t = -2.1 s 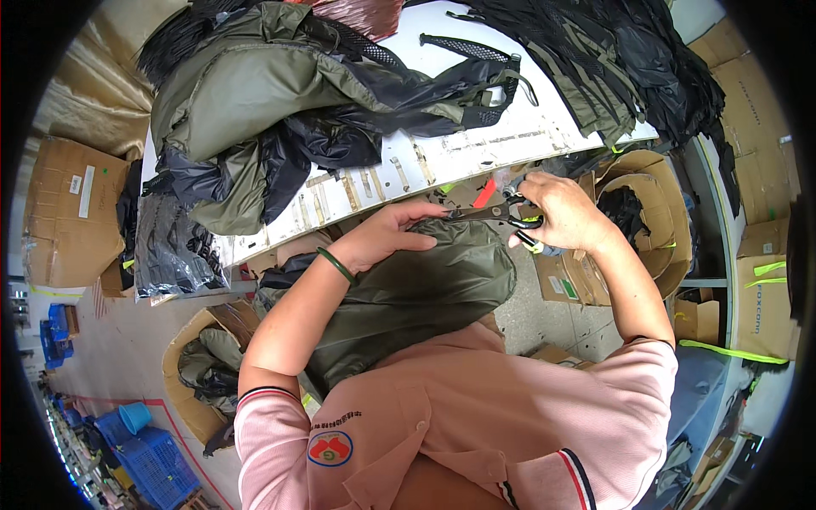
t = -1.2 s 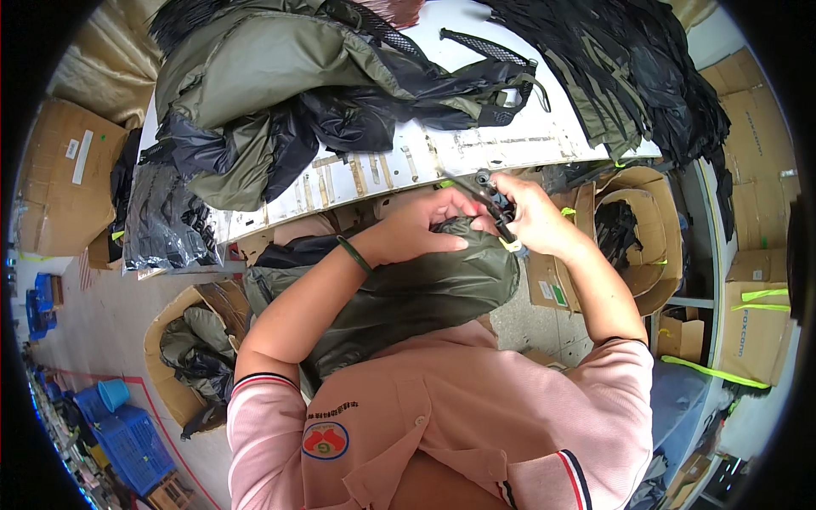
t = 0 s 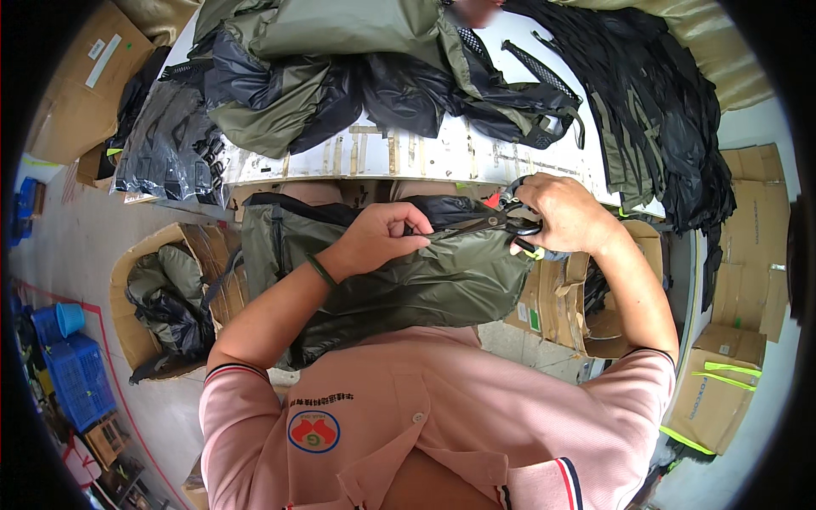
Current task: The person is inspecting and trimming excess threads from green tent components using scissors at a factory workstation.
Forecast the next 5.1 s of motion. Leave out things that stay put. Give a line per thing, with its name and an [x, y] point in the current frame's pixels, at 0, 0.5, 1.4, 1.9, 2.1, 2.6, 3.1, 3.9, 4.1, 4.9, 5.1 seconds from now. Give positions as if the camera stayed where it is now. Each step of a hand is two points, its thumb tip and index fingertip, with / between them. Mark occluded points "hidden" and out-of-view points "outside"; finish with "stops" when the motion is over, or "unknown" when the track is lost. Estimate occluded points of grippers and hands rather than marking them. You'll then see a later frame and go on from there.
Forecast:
black-handled scissors: [495, 222] [493, 226] [508, 212] [496, 186] [402, 191] [312, 212] [319, 214] [554, 101] [546, 98] [754, 173] [625, 150]
olive green fabric bag: [383, 280] [384, 283] [396, 271] [388, 255] [382, 259] [374, 268] [372, 269] [172, 291] [188, 288] stops
olive green fabric bag: [344, 28] [344, 28] [344, 28] [344, 28] [344, 28] [344, 28] [344, 28] [344, 28] [344, 28] [494, 34] [394, 188]
left hand: [424, 247]/[426, 237] [425, 247]/[425, 229] [380, 224]/[377, 207] [283, 225]/[281, 217] [278, 240]/[277, 227] [279, 252]/[272, 219] [278, 254]/[272, 223] [64, 337]/[54, 335] [104, 204]/[100, 177] unknown
right hand: [523, 246]/[533, 208] [516, 249]/[533, 217] [532, 226]/[537, 207] [504, 210]/[520, 191] [410, 225]/[433, 189] [338, 239]/[348, 192] [343, 241]/[358, 201] [534, 112]/[554, 100] [546, 123]/[557, 106] [721, 147]/[732, 152] [605, 169]/[612, 149]

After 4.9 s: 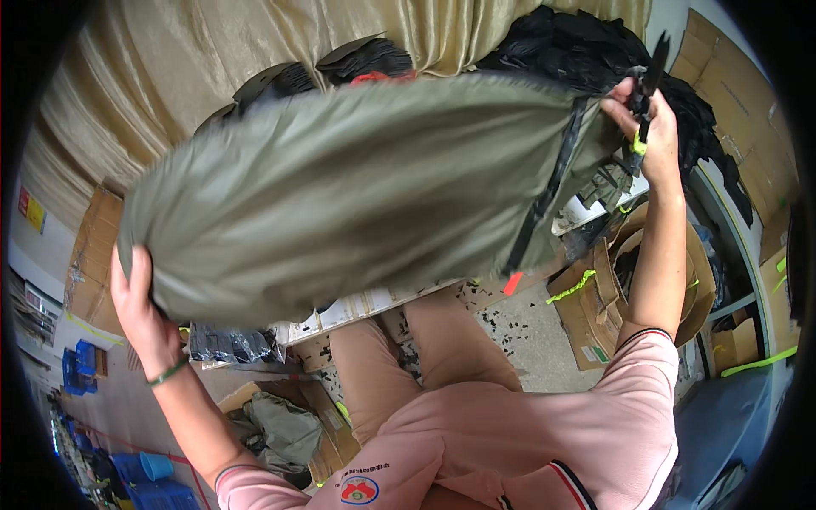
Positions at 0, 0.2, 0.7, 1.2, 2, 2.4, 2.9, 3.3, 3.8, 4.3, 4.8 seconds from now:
black-handled scissors: [645, 87] [539, 183] [472, 242] [395, 291] [363, 311] [358, 314] [347, 320] [348, 323] [367, 312] [344, 327] [359, 317]
olive green fabric bag: [370, 198] [389, 315] [395, 350] [381, 360] [368, 372] [366, 373] [363, 375] stops
left hand: [136, 250]/[138, 221] [229, 346]/[221, 330] [307, 347]/[291, 328] [331, 344]/[321, 332] [332, 351]/[314, 334] [332, 350]/[314, 328] [333, 350]/[314, 324] [333, 351]/[312, 326] [304, 358]/[287, 343] [307, 364]/[293, 356] [294, 370]/[289, 358]
right hand: [602, 104]/[615, 94] [534, 211]/[527, 192] [477, 260]/[479, 251] [411, 311]/[411, 277] [381, 323]/[379, 296] [378, 325]/[378, 296] [366, 333]/[366, 302] [365, 338]/[372, 308] [375, 331]/[389, 308] [360, 344]/[365, 311] [368, 336]/[377, 312]

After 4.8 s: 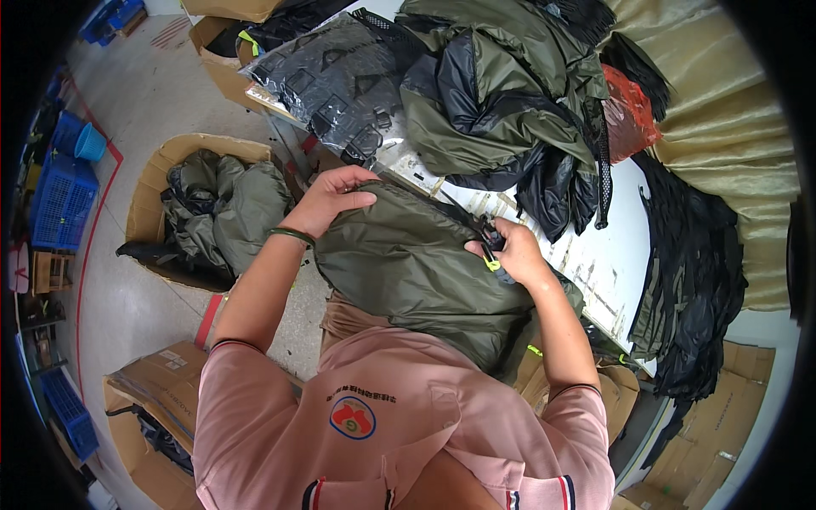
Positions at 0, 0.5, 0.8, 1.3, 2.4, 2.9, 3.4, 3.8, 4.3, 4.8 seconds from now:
black-handled scissors: [478, 226] [465, 215] [472, 222] [483, 227] [498, 234] [673, 297] hidden [546, 356] [578, 355] [584, 326]
olive green fabric bag: [423, 272] [427, 283] [432, 286] [435, 291] [443, 299] [512, 195] [662, 272] [488, 295] [506, 313] [509, 323]
left hand: [373, 201]/[379, 183] [403, 223]/[414, 201] [407, 232]/[416, 209] [418, 244]/[429, 214] [429, 263]/[444, 234] [434, 351]/[437, 335] [206, 112]/[225, 77] [470, 241]/[487, 214] [547, 295]/[563, 284] [546, 308]/[563, 299]
right hand: [469, 250]/[494, 240] [468, 253]/[504, 225] [476, 263]/[506, 235] [489, 266]/[521, 238] [491, 268]/[520, 239] [654, 107]/[662, 103] unknown

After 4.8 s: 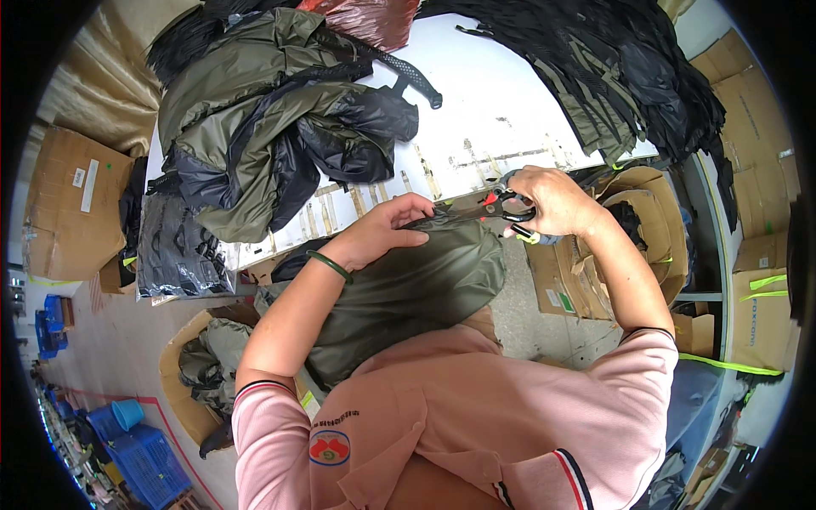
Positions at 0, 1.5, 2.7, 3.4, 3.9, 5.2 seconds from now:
black-handled scissors: [492, 209] [498, 167] [461, 228] [447, 233] [441, 234] [494, 193]
olive green fabric bag: [402, 287] [384, 291] [374, 305] [371, 307] [367, 310] [367, 289]
left hand: [425, 240]/[436, 214] [383, 247]/[375, 229] [400, 271]/[395, 262] [402, 270]/[398, 250] [403, 270]/[399, 247] [290, 273]/[285, 267]
right hand: [514, 233]/[528, 200] [484, 207]/[487, 193] [485, 248]/[493, 206] [474, 250]/[484, 213] [468, 257]/[481, 215] [504, 208]/[513, 189]

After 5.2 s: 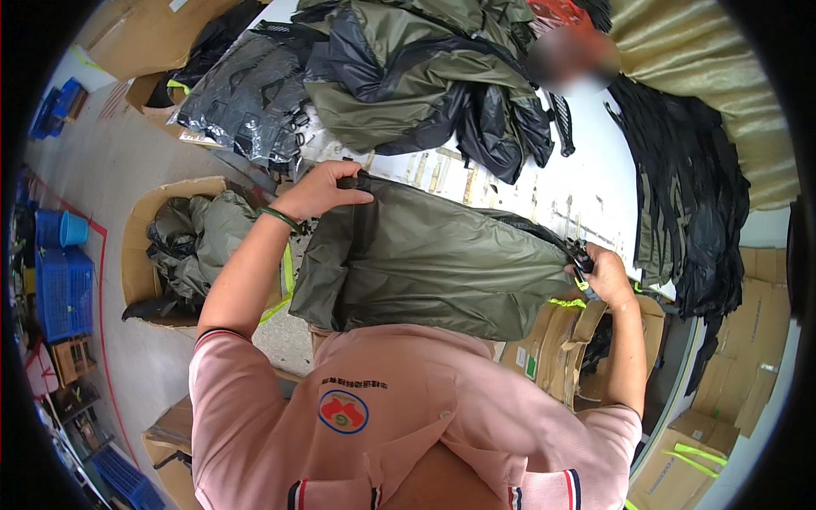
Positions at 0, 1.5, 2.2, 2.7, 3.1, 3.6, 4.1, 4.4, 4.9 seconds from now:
black-handled scissors: [573, 252] [417, 207] [508, 152] [545, 117] [634, 89] [740, 148] hidden [581, 216] [585, 270]
olive green fabric bag: [431, 261] [383, 285] [376, 276] [158, 260] [293, 347] stops
olive green and black fabric bag: [414, 70] [414, 70] [414, 70] [414, 70] [462, 66] [621, 51] [602, 256] [417, 245] [430, 253]
left hand: [369, 201]/[364, 191] [369, 237]/[357, 229] [267, 233]/[262, 219] [106, 213]/[100, 200] [393, 102]/[392, 65] outside [487, 113]/[510, 101] [342, 176]/[342, 169] [355, 342]/[373, 288]
right hand: [572, 269]/[588, 260] [435, 238]/[463, 200] [493, 176]/[514, 163] [529, 131]/[545, 123] [605, 94]/[625, 91] unknown

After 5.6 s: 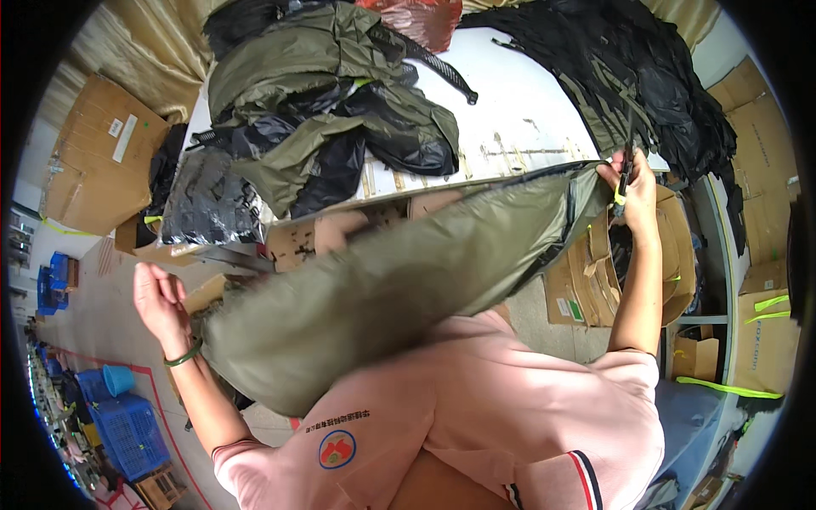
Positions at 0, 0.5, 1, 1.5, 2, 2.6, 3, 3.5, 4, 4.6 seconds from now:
black-handled scissors: [627, 159] [556, 181] [583, 184] [459, 190] [416, 211] [415, 215] [414, 219] [411, 221] [410, 220] [404, 230]
olive green and black fabric bag: [395, 287] [425, 255] [445, 260] [398, 269] [394, 279] [390, 282] [391, 284] [387, 285] stops
left hand: [146, 267]/[169, 279] [356, 230]/[349, 215] [376, 249]/[370, 233] [359, 263]/[357, 241] [359, 267]/[360, 245] [359, 270]/[361, 242] [361, 273]/[366, 244] [363, 272]/[368, 251] [367, 271]/[371, 247] [370, 276]/[377, 245]
right hand: [607, 169]/[613, 164] [547, 198]/[552, 183] [561, 198]/[573, 197] [473, 215]/[481, 178] [443, 230]/[440, 196] [441, 234]/[441, 200] [439, 240]/[439, 204] [437, 243]/[438, 206] [437, 240]/[438, 205] [429, 251]/[434, 213]

